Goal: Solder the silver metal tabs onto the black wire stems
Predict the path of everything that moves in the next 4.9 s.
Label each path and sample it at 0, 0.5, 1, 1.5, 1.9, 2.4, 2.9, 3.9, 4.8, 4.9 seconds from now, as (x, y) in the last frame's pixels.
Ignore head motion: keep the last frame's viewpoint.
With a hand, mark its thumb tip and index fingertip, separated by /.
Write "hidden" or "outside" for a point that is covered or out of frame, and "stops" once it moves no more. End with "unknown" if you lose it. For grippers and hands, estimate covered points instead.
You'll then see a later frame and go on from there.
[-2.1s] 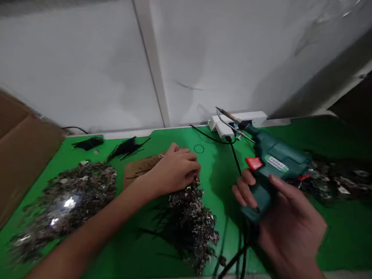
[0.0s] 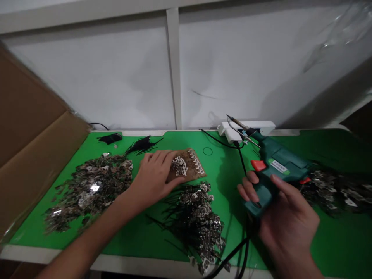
green soldering gun: (277, 164) (276, 164) (273, 162) (270, 162) (269, 161) (271, 162) (272, 161) (263, 164) (260, 157) (259, 159)
small bunch of silver metal tabs: (179, 165) (183, 163) hidden hidden hidden (171, 147) stops
left hand: (187, 177)/(180, 155) (194, 171)/(183, 152) (188, 158)/(182, 151) (185, 151)/(180, 150) (179, 145)/(176, 142) (169, 155)/(166, 145) (184, 155)/(182, 146) (158, 171)/(158, 170) (177, 156)/(177, 160) (184, 153)/(184, 157)
right hand: (270, 174)/(265, 180) (269, 173)/(262, 175) (264, 173)/(261, 171) (265, 172)/(258, 171) (263, 171)/(257, 172) (266, 173)/(257, 171) (265, 171)/(259, 172) (253, 173)/(250, 180) (245, 164)/(241, 170) (242, 165)/(238, 170)

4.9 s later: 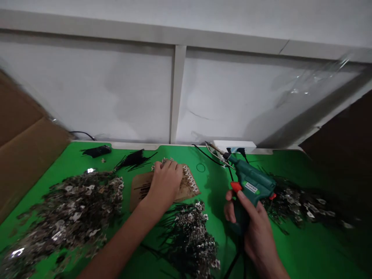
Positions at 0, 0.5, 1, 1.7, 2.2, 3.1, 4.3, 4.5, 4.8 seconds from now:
green soldering gun: (251, 184) (252, 212) (250, 247) (264, 231) (256, 229) (246, 230) (243, 231) stops
left hand: (179, 171)/(179, 174) (178, 175)/(178, 178) (185, 192)/(185, 196) (201, 207)/(201, 210) (200, 211)/(198, 216) (183, 194)/(184, 196) stops
right hand: (237, 190)/(232, 192) (235, 219)/(234, 229) (238, 252)/(230, 243) (259, 239)/(244, 229) (251, 239)/(238, 231) (239, 237)/(231, 232) (235, 239)/(232, 242) (238, 242)/(232, 241) (237, 239)/(230, 240)

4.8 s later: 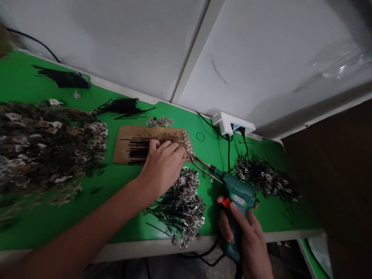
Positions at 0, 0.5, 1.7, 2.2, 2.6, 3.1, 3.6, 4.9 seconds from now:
left hand: (183, 155)/(182, 161) (184, 155)/(183, 161) (185, 154)/(183, 160) (184, 154)/(183, 160) (184, 154)/(183, 160) (183, 163)/(181, 169) (155, 152)/(154, 154) (144, 151)/(143, 155)
right hand: (230, 200)/(220, 201) (228, 200)/(219, 202) (227, 200)/(217, 199) (230, 203)/(222, 202) (230, 205)/(221, 204) (227, 201)/(220, 200) (225, 194)/(216, 195) (226, 195)/(216, 193)

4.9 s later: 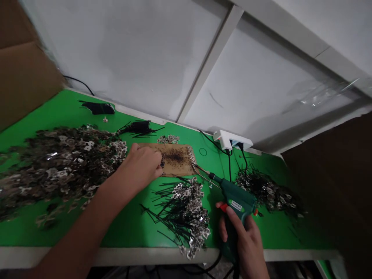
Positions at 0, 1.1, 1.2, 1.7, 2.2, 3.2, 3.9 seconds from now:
left hand: (156, 165)/(154, 169) (183, 163)/(185, 168) stops

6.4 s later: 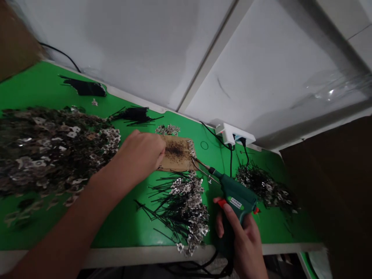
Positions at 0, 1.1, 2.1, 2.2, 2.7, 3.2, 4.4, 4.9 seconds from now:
green soldering gun: (236, 198) (234, 197) (234, 195) (234, 195) (235, 195) (234, 196) (250, 192) (249, 193)
left hand: (159, 150)/(157, 159) (182, 159)/(186, 160) (185, 157)/(189, 155) (185, 157)/(189, 156) (185, 157)/(189, 156) (185, 157)/(189, 156) (184, 158)/(190, 155) (183, 170)/(191, 173)
right hand: (225, 201)/(218, 200) (227, 200)/(216, 200) (227, 200)/(217, 201) (227, 199)/(218, 202) (227, 199)/(217, 200) (227, 200)/(217, 200) (239, 195)/(231, 191) (241, 195)/(230, 188)

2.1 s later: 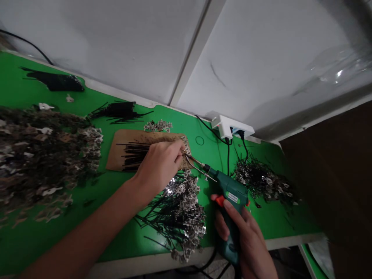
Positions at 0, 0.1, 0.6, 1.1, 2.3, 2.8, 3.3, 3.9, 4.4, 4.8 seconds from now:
green soldering gun: (232, 194) (232, 194) (232, 194) (232, 194) (249, 190) (248, 192) (246, 194) (243, 190) stops
left hand: (177, 155)/(182, 152) (177, 155)/(182, 153) (178, 154)/(182, 154) (177, 154)/(182, 154) (176, 156)/(183, 152) (175, 170)/(183, 172) (141, 156)/(149, 153) (152, 152)/(157, 153) (179, 155)/(182, 153) (178, 156)/(185, 147)
right hand: (224, 200)/(214, 200) (223, 199)/(214, 201) (224, 199)/(214, 199) (224, 199)/(214, 199) (237, 194)/(228, 189) (238, 195)/(227, 186) (237, 200)/(229, 194) (236, 196)/(224, 189) (234, 198)/(228, 191) (232, 196)/(226, 190)

